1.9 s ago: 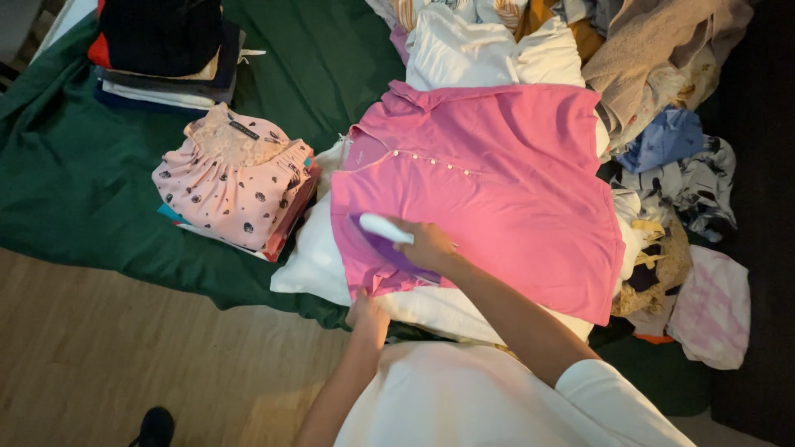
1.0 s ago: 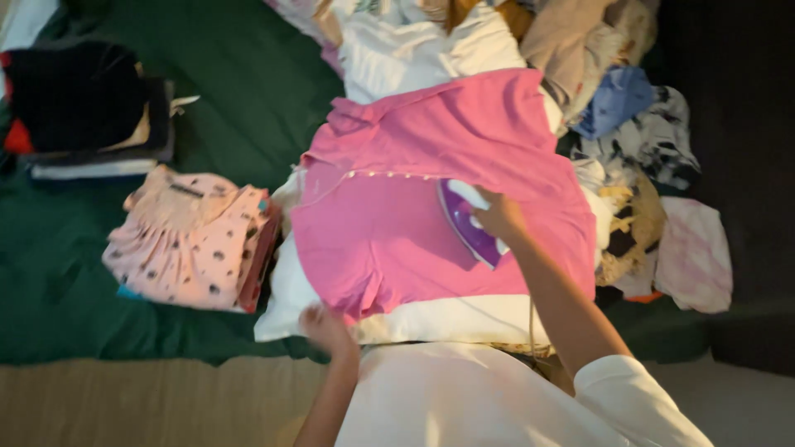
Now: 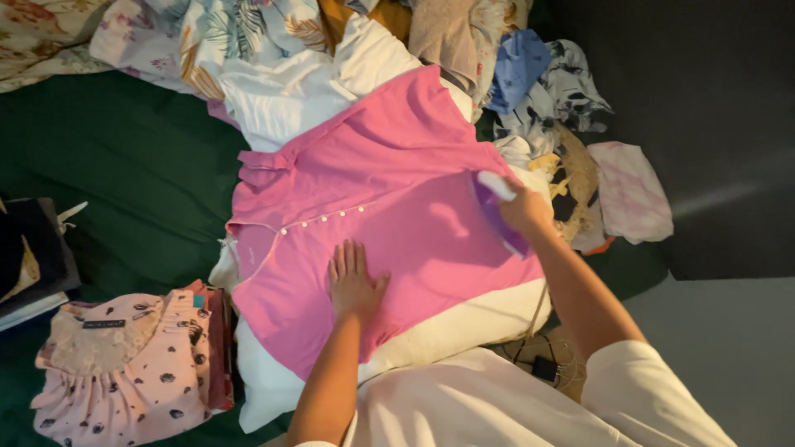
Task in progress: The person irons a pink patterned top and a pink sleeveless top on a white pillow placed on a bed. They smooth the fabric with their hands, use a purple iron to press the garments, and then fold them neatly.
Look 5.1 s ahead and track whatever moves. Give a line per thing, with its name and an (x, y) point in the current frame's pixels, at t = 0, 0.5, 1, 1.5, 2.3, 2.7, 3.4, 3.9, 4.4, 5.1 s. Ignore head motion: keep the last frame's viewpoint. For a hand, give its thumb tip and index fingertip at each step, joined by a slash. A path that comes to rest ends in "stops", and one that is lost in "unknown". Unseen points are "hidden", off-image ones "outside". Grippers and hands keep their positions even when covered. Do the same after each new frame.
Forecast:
purple and white iron: (499, 211) (448, 250) (560, 222) (466, 252) (401, 236) (527, 186) (637, 168) (661, 150) (603, 164) (603, 164)
left hand: (388, 275)/(359, 246) (410, 280)/(379, 253) (403, 280)/(376, 254) (410, 290)/(367, 265) (384, 281)/(333, 250) (369, 261)/(328, 234) (413, 241)/(371, 224) (553, 244)/(529, 212) (470, 263)/(454, 238) (339, 314)/(307, 305)
right hand: (498, 204)/(506, 178) (442, 259)/(434, 229) (544, 226)/(546, 198) (456, 265)/(446, 241) (395, 237)/(379, 209) (508, 189)/(511, 164) (609, 170)/(617, 156) (599, 185)/(612, 156) (543, 210)/(549, 184) (426, 322)/(404, 280)

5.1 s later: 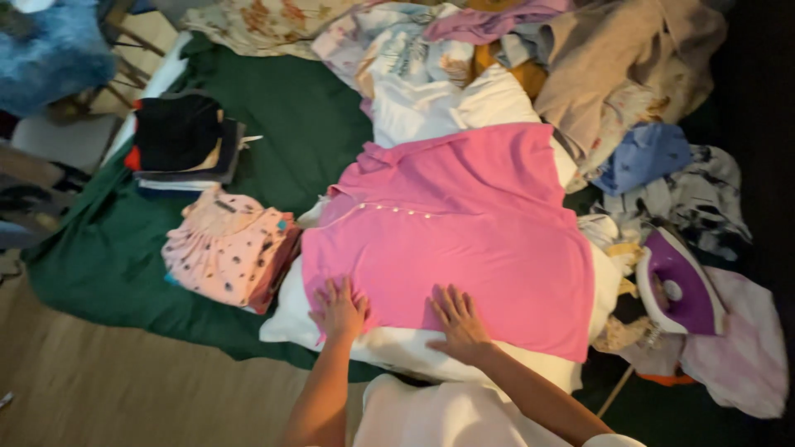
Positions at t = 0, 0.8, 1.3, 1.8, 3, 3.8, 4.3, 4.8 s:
pink buttoned top: (453, 236) (459, 229) (465, 222) (472, 218) (456, 231) (433, 269) (423, 305) (415, 298)
left hand: (365, 298)/(347, 277) (367, 278)/(369, 286) (381, 281)/(382, 294) (371, 295)/(373, 294) (337, 305)/(358, 299) (314, 337)/(316, 332) (309, 392)/(316, 379) (293, 304)/(272, 309)
right hand: (431, 349)/(430, 299) (405, 307)/(397, 289) (415, 277)/(416, 290) (513, 289)/(518, 277) (570, 269)/(549, 265) (559, 347)/(560, 338) (575, 412)/(581, 412) (527, 304)/(539, 299)

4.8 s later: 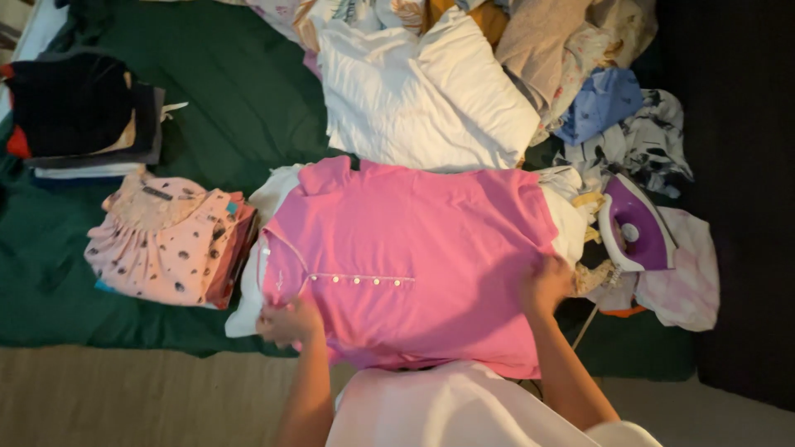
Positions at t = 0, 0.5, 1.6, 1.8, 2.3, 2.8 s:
left hand: (289, 295)/(266, 303) (304, 219)/(285, 219) (293, 189)/(279, 181) (294, 209)/(279, 207) (313, 260)/(301, 282) (311, 264)/(307, 273)
right hand: (530, 266)/(541, 259) (522, 197)/(535, 195) (547, 190)/(558, 180) (576, 213)/(585, 208) (557, 276)/(564, 283) (573, 297)/(582, 300)

